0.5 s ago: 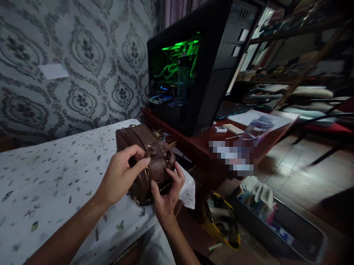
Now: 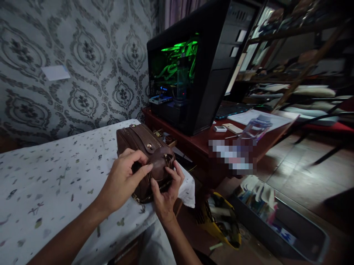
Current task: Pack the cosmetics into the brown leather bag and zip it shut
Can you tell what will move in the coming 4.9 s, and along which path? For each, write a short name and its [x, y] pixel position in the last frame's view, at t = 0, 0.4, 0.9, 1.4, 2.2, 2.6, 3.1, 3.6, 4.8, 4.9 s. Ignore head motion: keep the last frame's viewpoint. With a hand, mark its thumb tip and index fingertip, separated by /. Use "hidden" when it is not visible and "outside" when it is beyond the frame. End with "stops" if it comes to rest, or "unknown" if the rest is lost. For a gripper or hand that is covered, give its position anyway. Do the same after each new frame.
left hand: [149, 163]/[147, 168] [150, 167]/[148, 171] [160, 153]/[164, 145] [166, 148]/[161, 151] [169, 152]/[165, 157] [173, 157]/[169, 162] [167, 152]/[167, 154] [153, 165]/[146, 171] [149, 164]/[153, 162] [154, 164]/[162, 156]
right hand: [155, 178]/[165, 169] [155, 178]/[165, 169] [160, 180]/[166, 169] [160, 180]/[165, 169] [159, 180]/[165, 169] [159, 180]/[172, 167] [159, 180]/[171, 165] [158, 179]/[171, 165] [160, 182]/[173, 170] [160, 182]/[167, 174]

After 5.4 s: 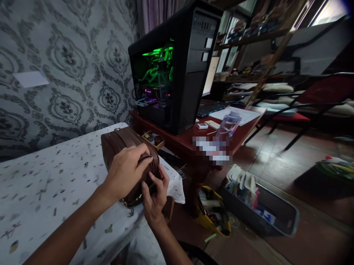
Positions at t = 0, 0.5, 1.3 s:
left hand: [147, 157]/[148, 160] [151, 161]/[149, 168] [151, 159]/[150, 163]

